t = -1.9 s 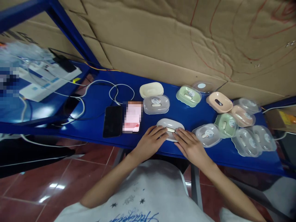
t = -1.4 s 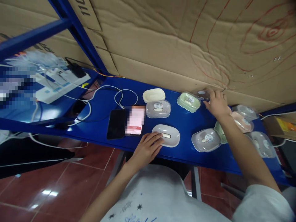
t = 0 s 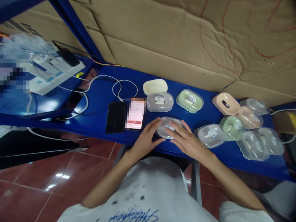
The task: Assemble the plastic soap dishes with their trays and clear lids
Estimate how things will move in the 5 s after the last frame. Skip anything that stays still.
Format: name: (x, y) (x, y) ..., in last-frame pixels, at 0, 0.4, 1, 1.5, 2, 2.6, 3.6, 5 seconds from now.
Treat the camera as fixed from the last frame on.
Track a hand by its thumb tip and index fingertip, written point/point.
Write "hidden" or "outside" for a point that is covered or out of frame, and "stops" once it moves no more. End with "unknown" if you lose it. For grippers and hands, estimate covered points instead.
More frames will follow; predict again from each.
gray soap dish tray: (169, 129) (189, 107) (193, 106) stops
clear lid with sticker: (169, 127) (189, 105) (192, 104) stops
peach soap dish tray: (226, 104) (226, 104) (219, 99) (184, 125) (179, 124) (165, 129) (170, 135) (168, 121)
cream soap dish base: (155, 87) (155, 87) (157, 87) (156, 80) (165, 132) (165, 133) (170, 141) (168, 127)
clear lid with sticker: hidden hidden hidden (227, 104) (227, 104) (227, 104) (226, 102) (168, 119)
left hand: (165, 139)/(163, 120) (163, 138)/(167, 125) (147, 98)/(153, 92) (147, 88)/(148, 86) (152, 139)/(159, 136) (157, 140)/(162, 132) (161, 143)/(167, 135) (157, 130)/(158, 113)
right hand: (174, 139)/(164, 129) (193, 115)/(191, 102) (217, 112)/(217, 104) (187, 137)/(183, 128) (180, 136)/(176, 129) (167, 144)/(160, 135) (221, 106)/(227, 100) (177, 147)/(187, 132)

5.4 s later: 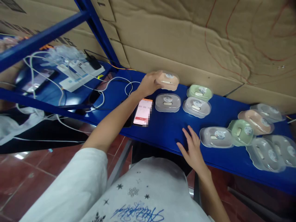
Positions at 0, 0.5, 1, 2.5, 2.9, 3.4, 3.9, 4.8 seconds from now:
clear lid with sticker: (197, 105) (197, 105) (197, 105) (197, 105) (197, 105) (197, 103) (200, 94) hidden
gray soap dish tray: (168, 103) (168, 103) (168, 102) (173, 101) (175, 98) (177, 100) stops
clear lid with sticker: (168, 101) (168, 101) (168, 100) (170, 94) (170, 89) stops
gray soap dish tray: (217, 138) (217, 138) (193, 125) (193, 122) (193, 122) (193, 122) (189, 122) (189, 134)
clear lid with sticker: (218, 136) (218, 136) (194, 124) (193, 119) (193, 119) (193, 119) (191, 119) (206, 121)
green soap dish tray: (241, 132) (241, 132) (241, 132) (225, 113) (222, 112) stops
left hand: (162, 86)/(162, 73) (154, 90)/(157, 78) (163, 113)/(168, 100) (168, 106)/(170, 104) (170, 108)/(172, 107) (170, 120)/(174, 115) (166, 116)/(173, 116) (182, 144)/(184, 138)
right hand: (179, 144)/(183, 129) (197, 149)/(198, 139) (195, 140)/(200, 127) (202, 108)/(199, 100) (202, 114)/(194, 110) (200, 112)/(196, 106) (187, 137)/(187, 122) (187, 146)/(186, 136)

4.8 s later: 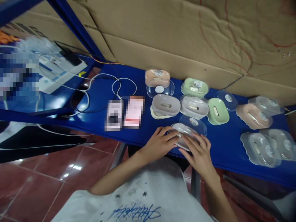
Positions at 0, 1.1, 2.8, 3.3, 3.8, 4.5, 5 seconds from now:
peach soap dish tray: (157, 78) (157, 78) (165, 81) (156, 79) stops
cream soap dish base: (160, 114) (160, 114) (160, 114) (160, 114) (161, 119) (163, 122) (163, 122)
gray soap dish tray: (184, 136) (196, 133) (202, 139) stops
cream soap dish base: hidden (176, 131) (179, 140) (179, 140) (181, 135) stops
peach soap dish tray: (254, 116) (254, 116) (254, 116) (245, 114) (235, 111) (220, 107) (215, 93)
clear lid with sticker: (257, 115) (257, 115) (257, 115) hidden hidden hidden (249, 118)
left hand: (177, 145)/(179, 139) (165, 126)/(170, 123) (157, 79)/(162, 75) (177, 152)/(182, 141) (174, 140)/(176, 130) stops
right hand: (182, 148)/(181, 137) (211, 134)/(205, 128) (199, 87)/(195, 85) (233, 103)/(230, 96) unknown

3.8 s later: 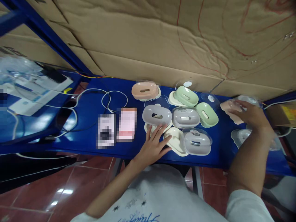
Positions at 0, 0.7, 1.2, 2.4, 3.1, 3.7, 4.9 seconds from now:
gray soap dish tray: (157, 115) (156, 115) (156, 115) (148, 121) (145, 123) (150, 127) (150, 127)
gray soap dish tray: (197, 143) (197, 143) (197, 143) (201, 124) (179, 113) stops
clear lid with sticker: (197, 135) (197, 135) (197, 135) (207, 110) hidden hidden hidden
cream soap dish base: (176, 141) (176, 141) (176, 141) (175, 109) (158, 107) stops
peach soap dish tray: (222, 112) (208, 110) (201, 98) (209, 97) stops
gray soap dish tray: (241, 139) (241, 139) (241, 139) (241, 139) (244, 140) (207, 138) (153, 105)
cream soap dish base: hidden hidden hidden hidden hidden (201, 143) (154, 114)
left hand: (170, 148)/(171, 137) (170, 147)/(171, 137) (170, 148)/(172, 137) (174, 120)/(175, 117) (166, 142)/(164, 126) (185, 156)/(184, 137) (158, 118)/(137, 96)

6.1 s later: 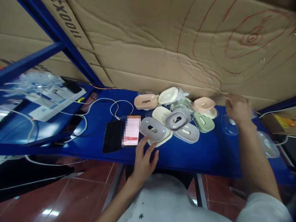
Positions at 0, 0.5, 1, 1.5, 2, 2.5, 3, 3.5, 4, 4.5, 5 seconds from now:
gray soap dish tray: (247, 112) (235, 112) (218, 125) (185, 133) (184, 129) (202, 96) stops
cream soap dish base: hidden hidden (205, 126) (185, 148) (184, 147) (163, 116) (159, 113) stops
clear lid with sticker: hidden (235, 110) (223, 124) (207, 104) (201, 102) hidden hidden hidden hidden hidden hidden
gray soap dish tray: (268, 145) (268, 145) (268, 145) (268, 145) (268, 145) (268, 145) (262, 144) (192, 151) (187, 152) (204, 148) (219, 146)
clear lid with sticker: (264, 143) (264, 143) (264, 143) (264, 143) (264, 143) (264, 143) (264, 143) (198, 150) (208, 125) stops
cream soap dish base: hidden hidden hidden hidden hidden hidden hidden hidden (187, 164) (184, 160) (184, 151)
left hand: (155, 150)/(157, 143) (167, 157)/(174, 153) (199, 162)/(186, 131) (190, 149)/(170, 124) (185, 144)/(166, 117) (161, 115)/(158, 104) (169, 134)/(171, 126) (196, 169)/(182, 138) (191, 167)/(175, 137) (185, 178)/(179, 149) (175, 161)/(179, 154)
right hand: (223, 102)/(222, 96) (232, 115)/(237, 110) (221, 136)/(231, 116) (201, 109)/(205, 96) (193, 143)/(186, 131) (209, 103)/(207, 96) (250, 144)/(273, 142) (199, 164)/(201, 139) (204, 149)/(205, 131) (204, 161)/(201, 152) (217, 159)/(218, 148)

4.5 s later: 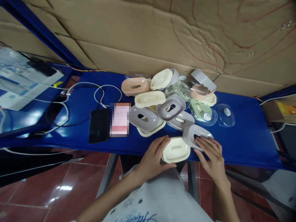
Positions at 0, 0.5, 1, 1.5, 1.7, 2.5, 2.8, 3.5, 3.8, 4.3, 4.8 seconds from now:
gray soap dish tray: (143, 118) (143, 118) (145, 127) (176, 142) (176, 141) (169, 140) (169, 140) (166, 143) (178, 145) (249, 130) (252, 132)
cream soap dish base: (152, 128) (152, 128) (152, 128) (152, 128) (152, 128) (152, 128) (152, 128) (152, 128) (152, 128) (156, 135) (164, 140)
gray soap dish tray: (198, 137) (214, 135) stops
clear lid with sticker: (205, 114) (205, 114) (205, 114) (205, 114) (205, 114) (204, 113) (210, 122) (165, 141) (177, 143) (249, 128) (254, 131)
cream soap dish base: (176, 150) (176, 141) (173, 138) (176, 148) (176, 147) hidden hidden hidden hidden hidden hidden
left hand: (176, 166)/(171, 138) (166, 151)/(171, 144) (148, 138)/(152, 134) (173, 157)/(180, 150) (168, 153)/(174, 146) (159, 150)/(163, 148) (159, 149)/(164, 143) (159, 152)/(162, 139) (157, 151)/(157, 139) (152, 149)/(155, 147) (158, 151)/(163, 152)
right hand: (196, 150)/(195, 141) (210, 147)/(212, 137) (175, 152)/(171, 147) (181, 155)/(182, 147) (181, 155)/(181, 146) (199, 121)/(201, 106) (200, 128)/(208, 110) (166, 154)/(160, 139) (179, 156)/(179, 141) (243, 133)/(258, 124) (182, 134)/(180, 120)

